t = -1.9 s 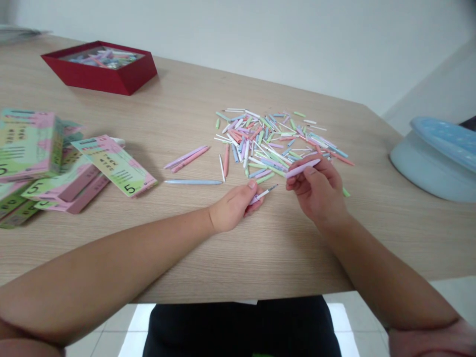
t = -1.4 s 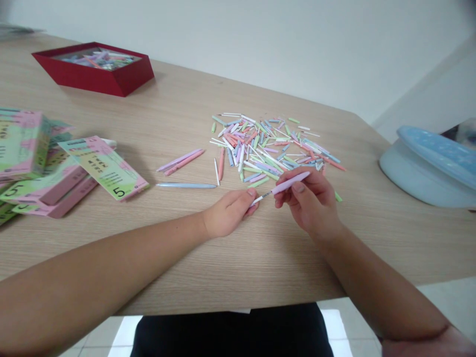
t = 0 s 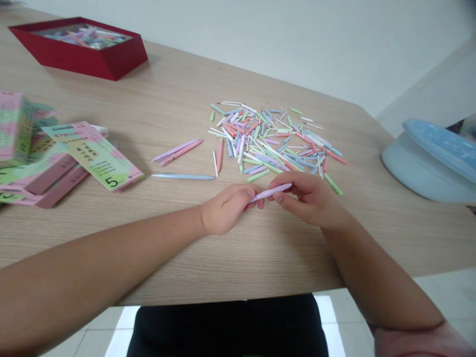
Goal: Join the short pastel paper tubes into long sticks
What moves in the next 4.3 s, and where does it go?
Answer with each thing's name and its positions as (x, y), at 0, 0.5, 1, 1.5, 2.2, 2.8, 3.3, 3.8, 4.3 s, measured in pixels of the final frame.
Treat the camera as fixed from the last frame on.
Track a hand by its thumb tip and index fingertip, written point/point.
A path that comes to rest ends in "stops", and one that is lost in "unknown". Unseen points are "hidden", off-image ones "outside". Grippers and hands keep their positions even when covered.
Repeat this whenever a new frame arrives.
purple pen barrel: (274, 190) (272, 192) (268, 197) (266, 196) (266, 196) (266, 196) (262, 199) (266, 195) (267, 193)
left hand: (256, 189)/(262, 210) (260, 194)/(264, 210) (260, 194)/(253, 209) (260, 194)/(251, 208) (259, 194)/(252, 207) (260, 195)/(251, 209) (259, 194)/(251, 209) (258, 193)/(249, 209) (259, 196)/(257, 203)
right hand: (273, 200)/(268, 193) (268, 200)/(267, 198) (265, 203)/(260, 201) (265, 201)/(260, 199) (264, 200)/(264, 199) (262, 202)/(266, 202) (262, 204)/(262, 202) (262, 200)/(257, 198) (264, 196)/(260, 196)

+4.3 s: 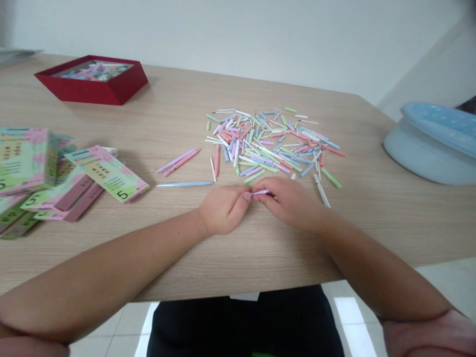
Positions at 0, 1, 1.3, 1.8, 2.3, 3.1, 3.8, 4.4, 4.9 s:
purple pen half with refill: hidden (239, 172) (237, 171) (232, 173) (201, 162) (188, 168) stops
purple pen barrel: (261, 192) (257, 174) (258, 176) (253, 178) (218, 161) (210, 159) stops
left hand: (252, 196)/(253, 202) (232, 169)/(245, 169) (230, 168)/(243, 170) (238, 169)/(238, 172) (197, 166)/(195, 165) (245, 191)/(251, 177) (257, 181)/(254, 177) (257, 184)/(255, 182) (258, 188)/(257, 185)
right hand: (258, 196)/(255, 196) (267, 175)/(268, 179) (267, 182)/(267, 183) (264, 182)/(261, 180) (268, 175)/(262, 167) (262, 183)/(255, 179) (263, 183)/(256, 177) (264, 145)/(264, 132) (265, 100)/(273, 98)

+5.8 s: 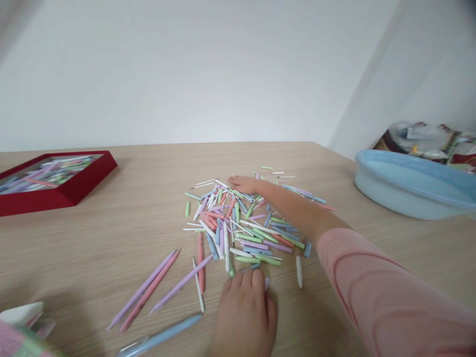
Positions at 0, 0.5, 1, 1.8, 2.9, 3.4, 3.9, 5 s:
left hand: (263, 295)/(265, 296) (263, 295)/(265, 295) (256, 300)/(261, 296) (265, 298)/(268, 296) (271, 284)/(269, 288) (268, 286)/(265, 269) (267, 285)/(258, 257) outside/(328, 356)
right hand: (231, 189)/(227, 183) (247, 174)/(245, 166) (254, 171)/(254, 168) (243, 190)/(238, 183) (235, 212)/(224, 207) (258, 235)/(251, 228) (272, 294)/(268, 288) (280, 278)/(283, 275)

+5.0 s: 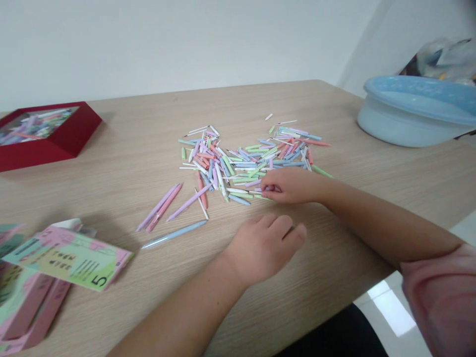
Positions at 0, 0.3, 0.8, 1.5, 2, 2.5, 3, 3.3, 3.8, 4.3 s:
short green tube: hidden hidden (287, 224) (288, 240) (290, 244) (276, 219) (271, 213) (267, 206) (271, 210) (270, 211)
short green tube: (262, 197) (262, 197) (262, 197) (262, 197) (262, 197) (262, 197) (262, 197) (275, 201) (285, 172) (284, 152)
thin white pen refill: hidden hidden hidden hidden hidden (272, 169) (309, 167) (276, 198) (289, 172) (291, 152)
left hand: (292, 239)/(297, 232) (287, 234)/(284, 234) (277, 232)/(275, 230) (294, 245)/(272, 241) (290, 243)/(276, 244) (278, 222)/(273, 225) (274, 214)/(272, 220) (263, 209)/(264, 207) (273, 213)/(262, 215) (272, 216)/(265, 217)
right hand: (266, 195)/(270, 195) (272, 200)/(272, 200) (277, 200)/(275, 198) (273, 193)/(274, 192) (270, 189)/(267, 193) (274, 181)/(269, 177) (304, 174)/(296, 182) (281, 202)/(281, 201) (286, 180)/(288, 187) (278, 160)/(286, 171)

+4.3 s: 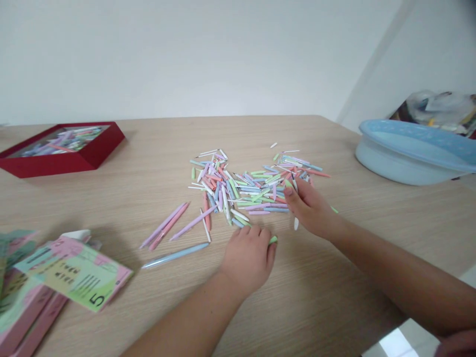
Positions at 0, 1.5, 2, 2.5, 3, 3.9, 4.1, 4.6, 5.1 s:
short green tube: (289, 184) (251, 170) (268, 196) (267, 218) (248, 165) (259, 190) (274, 218) (279, 212) (280, 214)
thin white pen refill: (295, 184) (253, 167) (274, 195) (271, 217) (251, 163) (263, 188) (279, 217) (282, 211) (283, 211)
left hand: (275, 245)/(268, 244) (273, 246)/(269, 245) (259, 220)/(257, 206) (256, 214)/(259, 216) (262, 216)/(259, 215) (261, 214)/(259, 212) (262, 216)/(265, 216) (263, 219)/(263, 215) (264, 220)/(262, 218)
right hand: (283, 191)/(290, 200) (253, 174)/(254, 172) (260, 203)/(268, 208) (257, 223)/(255, 224) (245, 169)/(247, 173) (256, 193)/(257, 198) (270, 223)/(268, 229) (273, 221)/(275, 224) (275, 220)/(277, 223)

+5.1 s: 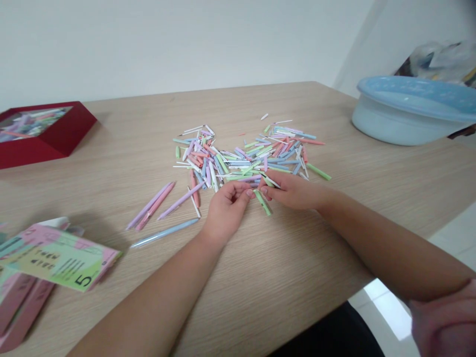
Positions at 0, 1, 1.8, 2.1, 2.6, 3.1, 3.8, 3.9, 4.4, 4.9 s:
short green tube: (265, 206) (265, 206) (265, 206) (265, 206) (265, 206) (265, 206) (259, 200) (254, 199) (250, 191) (252, 190)
left hand: (252, 191)/(251, 190) (252, 195)/(252, 194) (254, 198)/(254, 197) (255, 197)/(254, 196) (261, 196)/(260, 189) (250, 186)/(247, 192) (246, 183)/(244, 190) stops
right hand: (263, 190)/(267, 193) (263, 190)/(266, 194) (265, 192)/(265, 194) (264, 194)/(264, 196) (258, 191)/(262, 196) (269, 188)/(268, 183) (257, 208)/(261, 200) (258, 206)/(260, 202) (258, 196)/(259, 197) (259, 195)/(260, 196)

